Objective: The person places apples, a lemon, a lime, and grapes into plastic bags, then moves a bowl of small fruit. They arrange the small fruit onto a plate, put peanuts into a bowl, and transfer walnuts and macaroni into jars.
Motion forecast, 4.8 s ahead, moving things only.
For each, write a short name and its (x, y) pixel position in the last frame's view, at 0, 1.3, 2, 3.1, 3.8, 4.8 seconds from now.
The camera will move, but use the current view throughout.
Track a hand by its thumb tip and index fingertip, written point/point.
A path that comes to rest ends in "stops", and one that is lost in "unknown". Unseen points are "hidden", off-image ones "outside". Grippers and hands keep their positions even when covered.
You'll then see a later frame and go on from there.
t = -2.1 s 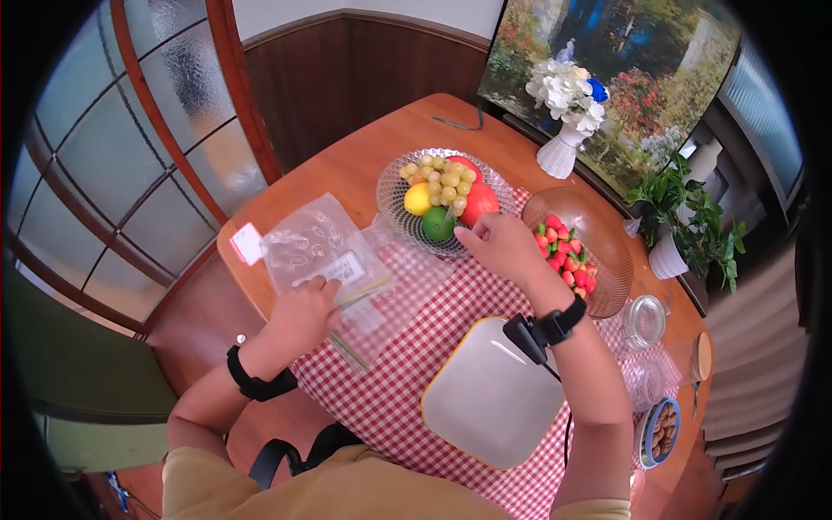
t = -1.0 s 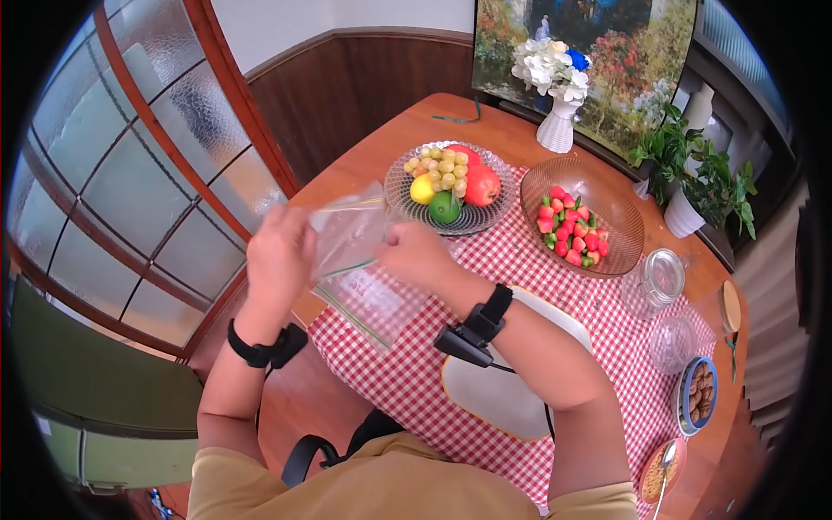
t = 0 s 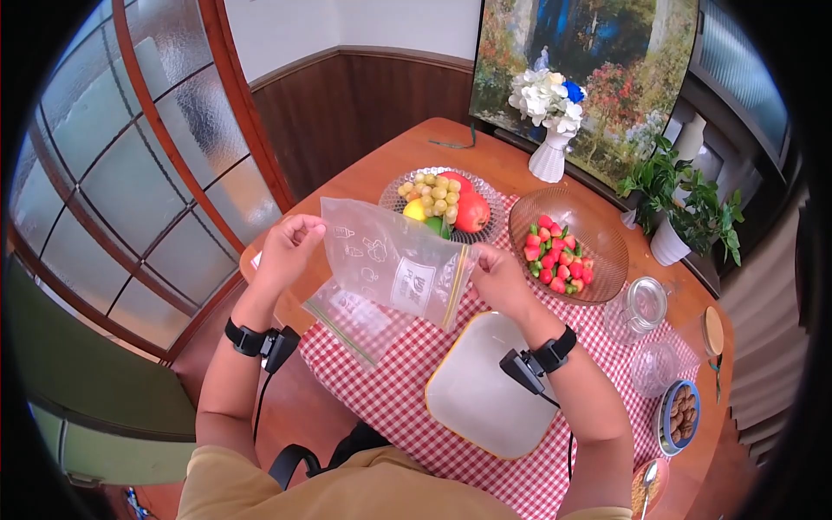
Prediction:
clear printed zip bag: (394, 260) (367, 251) (352, 277) (348, 274) (387, 266) (427, 296)
bunch of green grapes: (433, 194) (433, 194) (433, 194) (446, 182) (473, 169) (436, 251)
left hand: (321, 230)/(322, 225) (316, 293)/(309, 306) (336, 299)/(330, 305) (347, 295)/(338, 298) (361, 252)/(349, 266) (397, 266)/(400, 280)
right hand: (460, 258)/(458, 266) (436, 261)/(443, 260) (444, 236)/(460, 245) (467, 166)/(475, 177) (539, 117)/(537, 148) (471, 232)/(482, 251)

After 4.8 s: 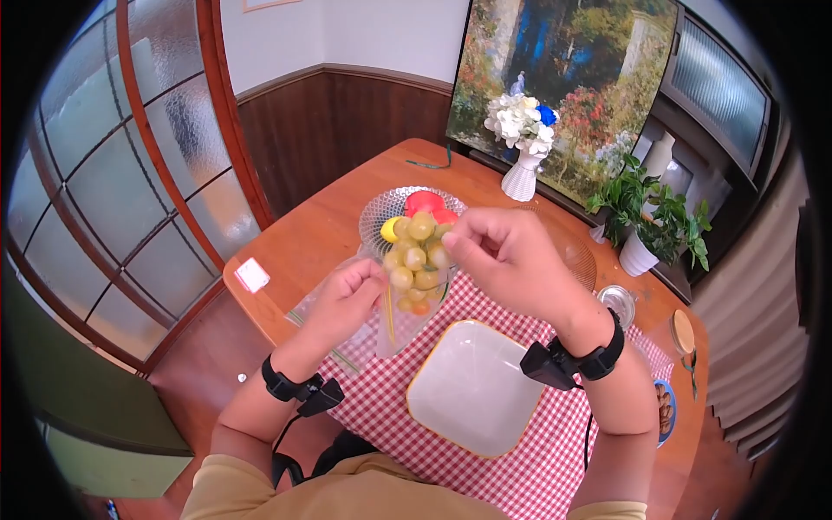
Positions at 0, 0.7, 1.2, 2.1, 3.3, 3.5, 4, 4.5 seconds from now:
clear printed zip bag: (410, 302) (416, 310) (418, 307) (366, 296) (339, 302) (337, 300) (329, 300) (321, 298)
bunch of green grapes: (419, 260) (418, 312) (412, 338) (372, 310) (318, 289) stops
green lime: (415, 247) (415, 247) (415, 247) (415, 247) (415, 247) (408, 244) (427, 256) (368, 321)
left hand: (382, 274)/(385, 288) (399, 287)/(393, 295) (403, 285)/(399, 296) (340, 252)/(338, 266) (369, 363)/(361, 355) (369, 363)/(362, 357) (357, 347)/(351, 347) (351, 327)/(345, 326)
right hand: (451, 241)/(460, 258) (437, 299)/(448, 299) (415, 331)/(428, 328) (468, 274)/(494, 294) (415, 261)/(433, 240) (400, 255)/(422, 234) (425, 261)/(436, 242) (354, 330)/(359, 324)

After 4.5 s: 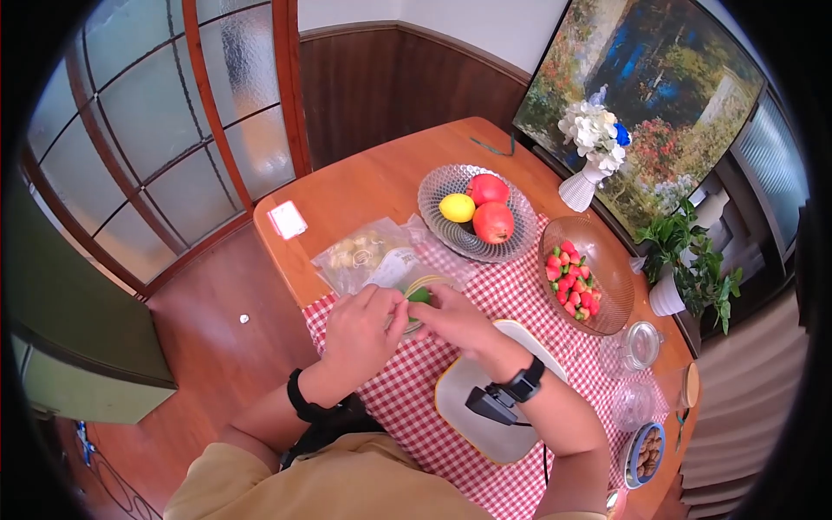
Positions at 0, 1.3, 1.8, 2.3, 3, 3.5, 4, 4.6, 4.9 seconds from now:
clear printed zip bag: (377, 268) (382, 269) (384, 271) (397, 273) (396, 275) (392, 280) (388, 283) (384, 280) (384, 277)
green lime: (419, 302) (357, 280) stops
yellow lemon: (456, 208) (453, 207) (450, 214) (458, 219) (430, 311) (414, 315) stops
left hand: (403, 307)/(398, 304) (396, 318)/(392, 317) (395, 313)/(391, 310) (398, 308)/(395, 307) (395, 307)/(391, 304) (396, 350)/(395, 343) (382, 366)/(389, 343) (376, 349)/(379, 331) (367, 339)/(370, 329)
right hand: (404, 309)/(406, 302) (462, 220)/(460, 197) (459, 224)/(454, 210) (461, 231)/(453, 203) (415, 334)/(406, 304) (465, 317)/(470, 295) (460, 309)/(448, 288) (450, 299)/(445, 292) (450, 298)/(445, 291)

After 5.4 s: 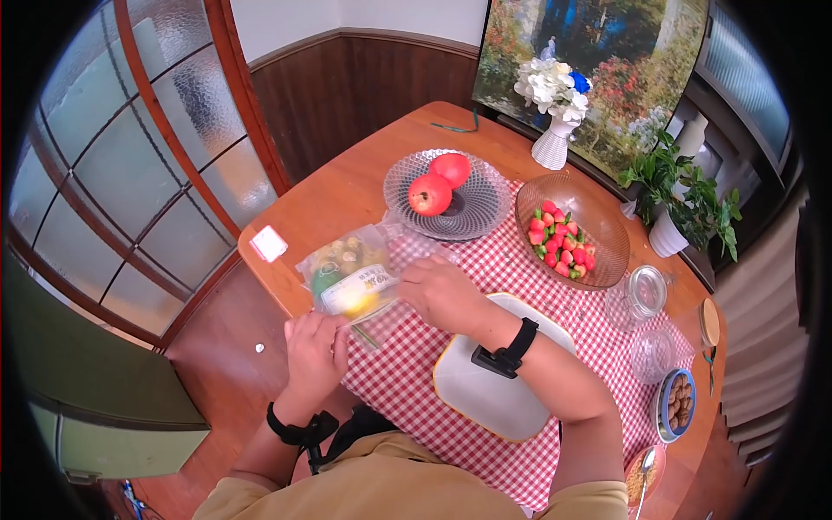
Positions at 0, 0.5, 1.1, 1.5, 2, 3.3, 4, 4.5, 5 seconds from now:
left hand: (343, 331)/(343, 325) (347, 330)/(343, 325) (366, 325)/(364, 323) (365, 335)/(360, 327) (340, 355)/(338, 350) (345, 351)/(343, 343) (361, 346)/(355, 341) (368, 337)/(363, 336) (375, 337)/(368, 332)
right hand: (413, 301)/(403, 294) (410, 303)/(401, 303) (414, 301)/(411, 293) (421, 300)/(419, 300) (433, 291)/(433, 291) (421, 309)/(414, 310) (403, 318)/(405, 317) (400, 324)/(400, 323) (397, 324)/(401, 318)

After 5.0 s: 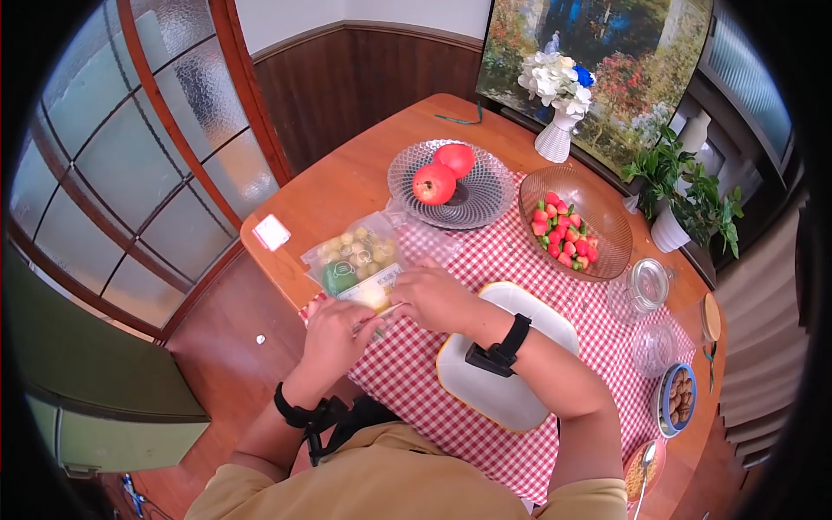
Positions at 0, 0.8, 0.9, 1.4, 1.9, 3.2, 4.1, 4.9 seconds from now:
clear printed zip bag: (356, 268) (361, 266) (361, 266) (360, 262) (360, 262) (318, 135) (324, 137) (351, 186)
bunch of green grapes: (355, 247) (355, 247) (355, 247) (355, 247) (358, 248) (332, 146) (335, 146) (350, 171)
green lime: (339, 276) (339, 276) (339, 276) (339, 276) (338, 272) (300, 162) (305, 160) (327, 192)
yellow lemon: (370, 295) (370, 295) (370, 295) (370, 295) hidden (308, 132) (313, 130) (351, 199)
left hand: (378, 325)/(371, 319) (379, 322)/(377, 319) (378, 324)/(376, 318) (386, 317)/(386, 316) (382, 313)/(382, 314) (308, 105)/(300, 103) (312, 98)/(306, 101) (358, 229)/(355, 222)
right hand: (400, 312)/(405, 306) (410, 308)/(414, 307) (415, 300)/(419, 297) (420, 307)/(415, 307) (411, 308)/(409, 306) (539, 303)/(551, 292) (534, 309)/(546, 297) (532, 317)/(544, 305)

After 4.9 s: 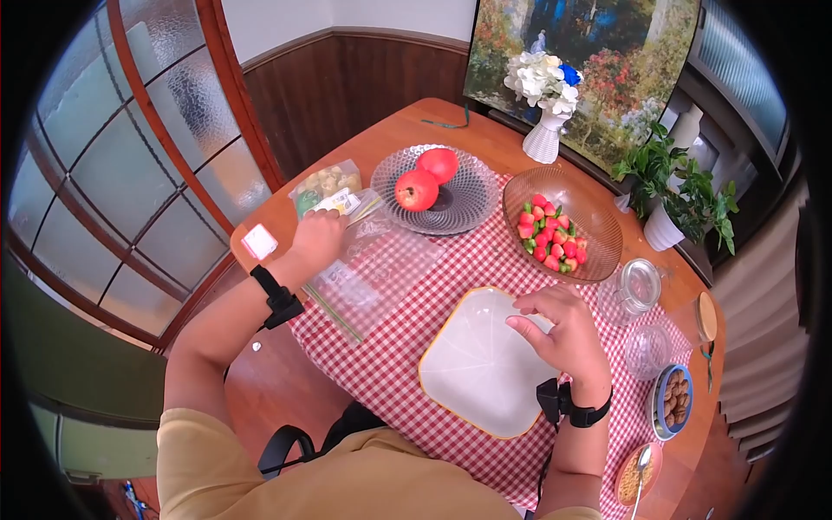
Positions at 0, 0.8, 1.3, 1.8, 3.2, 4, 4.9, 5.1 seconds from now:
clear zip bag: (372, 276) (370, 275) (347, 249) (332, 290) (332, 280) (321, 284) (331, 326) (316, 333)
red apple: (416, 190) (416, 190) (416, 190) (416, 190) (469, 309) (473, 325) (410, 325) (406, 329)
left hand: (342, 237)/(339, 230) (312, 300)/(319, 294) (278, 250)/(280, 240) (342, 335)/(342, 331) (479, 330)/(470, 274) (367, 327)/(355, 317) (368, 330)/(365, 331) (378, 342)/(371, 340)
right hand: (511, 323)/(524, 311) (505, 332)/(516, 319) (506, 332)/(517, 319) (507, 334)/(516, 320) (478, 354)/(497, 279) (466, 363)/(485, 294) (411, 334)/(407, 303) (395, 356)/(402, 311)

